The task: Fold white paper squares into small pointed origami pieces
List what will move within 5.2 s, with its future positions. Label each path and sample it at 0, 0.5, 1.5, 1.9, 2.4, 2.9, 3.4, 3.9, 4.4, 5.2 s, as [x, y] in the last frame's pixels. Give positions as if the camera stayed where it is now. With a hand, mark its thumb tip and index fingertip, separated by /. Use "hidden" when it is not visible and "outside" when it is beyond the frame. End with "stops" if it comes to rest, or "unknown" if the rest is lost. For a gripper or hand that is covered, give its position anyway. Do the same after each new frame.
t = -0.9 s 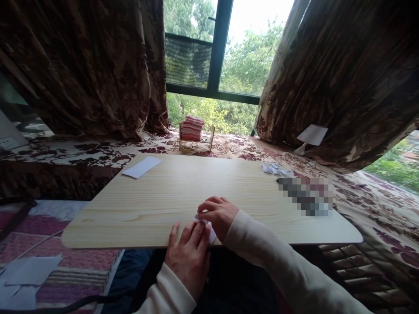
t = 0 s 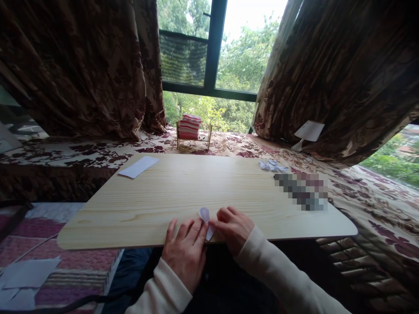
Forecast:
left hand: [206, 242]/[212, 222] [205, 242]/[213, 223] [200, 248]/[201, 222] [209, 250]/[211, 224] [212, 249]/[210, 223] [212, 249]/[209, 224] [208, 247]/[208, 221] [204, 245]/[209, 220] [207, 244]/[208, 223] [206, 244]/[206, 224]
right hand: [218, 226]/[207, 220] [214, 222]/[212, 221] [216, 226]/[207, 224] [215, 220]/[207, 224] [208, 211]/[205, 205] [203, 215]/[199, 217] [204, 217]/[200, 221] [206, 217]/[202, 222] [205, 217]/[201, 218] [206, 220]/[209, 225]

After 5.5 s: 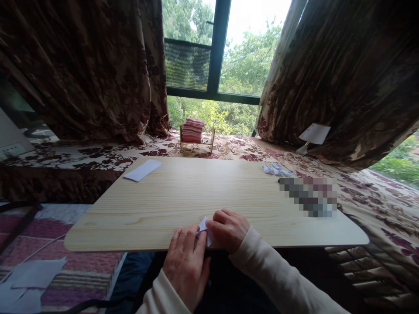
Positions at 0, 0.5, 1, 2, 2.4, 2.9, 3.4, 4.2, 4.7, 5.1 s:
left hand: [205, 253]/[208, 233] [207, 253]/[209, 232] [206, 253]/[209, 232] [211, 249]/[211, 232] [213, 246]/[213, 225] [210, 247]/[211, 223] [206, 244]/[209, 223] [197, 245]/[201, 236] [208, 242]/[208, 226] [204, 245]/[207, 225]
right hand: [210, 227]/[208, 228] [209, 227]/[209, 229] [219, 227]/[210, 228] [218, 233]/[213, 234] [217, 234]/[211, 233] [217, 235]/[211, 234] [217, 236]/[212, 230] [211, 225]/[211, 228] [216, 231]/[211, 226] [212, 227]/[210, 226]

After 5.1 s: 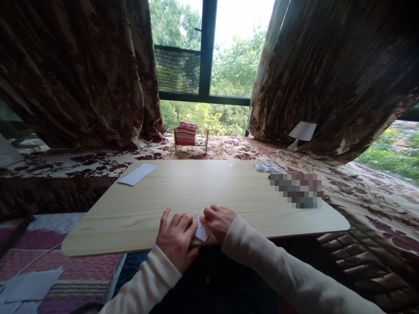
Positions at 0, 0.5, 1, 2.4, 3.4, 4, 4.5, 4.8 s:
folded white origami paper: [201, 230] [202, 229] [198, 231] [206, 209] [208, 208] [208, 211] [200, 202] [198, 201]
left hand: [198, 240]/[201, 222] [199, 242]/[201, 222] [196, 240]/[196, 230] [203, 200]/[203, 204] [204, 201]/[203, 211] [205, 204]/[206, 208] [198, 196]/[201, 200] [197, 195]/[199, 198]
right hand: [205, 223]/[204, 223] [205, 223]/[205, 224] [206, 227]/[201, 223] [205, 198]/[203, 203] [206, 197]/[204, 204] [208, 194]/[208, 204] [208, 196]/[205, 196] [203, 207]/[204, 195]

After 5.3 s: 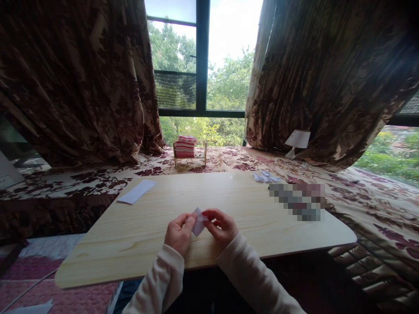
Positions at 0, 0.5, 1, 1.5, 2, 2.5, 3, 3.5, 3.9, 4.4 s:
folded white origami paper: [198, 222] [200, 225] [202, 228] [204, 229] [203, 229] [204, 229] [203, 229] [204, 226] stops
left hand: [198, 215]/[200, 218] [200, 217]/[204, 218] [202, 220]/[205, 220] [203, 222]/[207, 221] [204, 224]/[206, 226] [206, 225]/[206, 228] [204, 224]/[207, 227] [201, 219]/[204, 217] stops
right hand: [205, 223]/[202, 216] [205, 219]/[201, 218] [206, 219]/[204, 220] [206, 219]/[206, 221] [205, 219]/[205, 217] [206, 219]/[208, 224] [213, 209]/[208, 221] [206, 217]/[206, 221] stops

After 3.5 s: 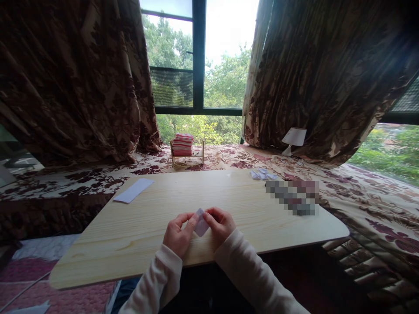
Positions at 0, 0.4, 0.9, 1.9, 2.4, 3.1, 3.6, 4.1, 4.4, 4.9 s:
left hand: [197, 217]/[200, 215] [192, 218]/[197, 215] [194, 218]/[199, 215] [200, 222]/[203, 216] [198, 218]/[198, 216] [198, 216]/[197, 217] [196, 216]/[194, 215] [200, 218]/[196, 210] [205, 221]/[206, 225] [207, 226]/[206, 235]

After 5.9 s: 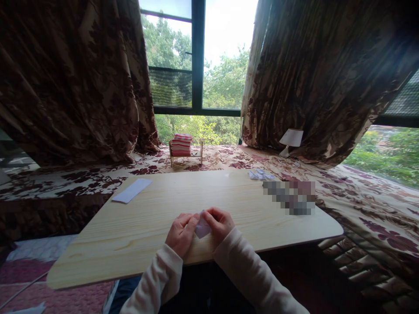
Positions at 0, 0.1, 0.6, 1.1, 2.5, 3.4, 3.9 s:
folded white origami paper: [202, 226] [201, 224] [202, 228] [197, 219] [196, 220] [191, 219] [191, 219]
left hand: [200, 217]/[204, 225] [202, 221]/[203, 225] [204, 224]/[205, 233] [197, 217]/[198, 217] [197, 217]/[200, 215] [192, 215]/[195, 213] [192, 215]/[195, 215]
right hand: [202, 213]/[203, 220] [203, 212]/[202, 219] [202, 216]/[204, 225] [207, 207]/[200, 211] [202, 216]/[200, 219] [198, 225]/[196, 212] [199, 219]/[198, 215]

